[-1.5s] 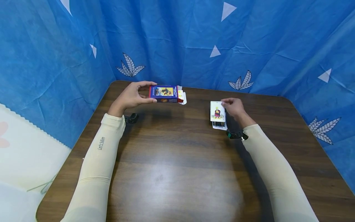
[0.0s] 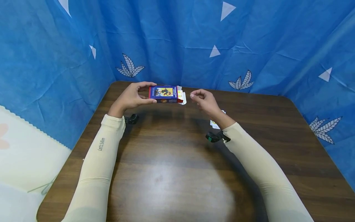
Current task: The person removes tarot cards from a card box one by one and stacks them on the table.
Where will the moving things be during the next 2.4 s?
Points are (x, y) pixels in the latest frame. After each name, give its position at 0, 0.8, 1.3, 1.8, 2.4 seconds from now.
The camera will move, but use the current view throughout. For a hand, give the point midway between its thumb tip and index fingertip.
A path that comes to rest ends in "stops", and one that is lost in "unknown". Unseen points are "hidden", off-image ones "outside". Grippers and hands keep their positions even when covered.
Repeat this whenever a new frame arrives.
tarot card with red, blue and yellow picture: (180, 94) (181, 95) (183, 95) (191, 94) (200, 99)
right hand: (191, 95) (183, 98) (187, 97) (201, 87) (207, 88)

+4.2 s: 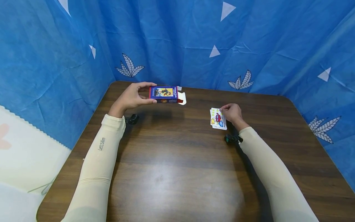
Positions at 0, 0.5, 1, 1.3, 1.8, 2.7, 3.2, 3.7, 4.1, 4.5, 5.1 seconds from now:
tarot card with red, blue and yellow picture: (218, 118) (217, 119) (214, 124) stops
yellow tarot card with red-robed figure: hidden hidden hidden hidden hidden (182, 95) (183, 93) (184, 92) (192, 91) (199, 94) (207, 102)
right hand: (223, 110) (221, 110) (206, 96) (185, 92) (177, 96) (185, 98) (186, 95) (189, 94) (203, 87) (210, 86) (214, 90)

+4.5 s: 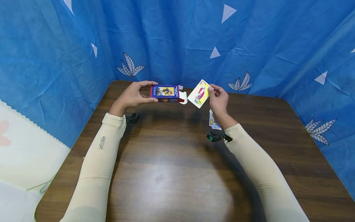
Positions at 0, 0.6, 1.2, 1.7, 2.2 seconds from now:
yellow tarot card with red-robed figure: (200, 94) (208, 102) (214, 113) (218, 117) (217, 118)
right hand: (210, 85) (215, 90) (222, 102) (224, 108) (222, 111)

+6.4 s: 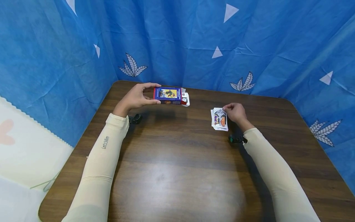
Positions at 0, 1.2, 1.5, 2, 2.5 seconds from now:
right hand: (225, 108) (199, 97) (191, 97) (188, 96) (188, 99)

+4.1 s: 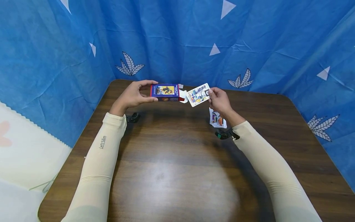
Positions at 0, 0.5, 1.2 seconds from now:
tarot card with blue-gray picture: (199, 95) (202, 99) (214, 104)
right hand: (209, 91) (210, 93) (220, 93)

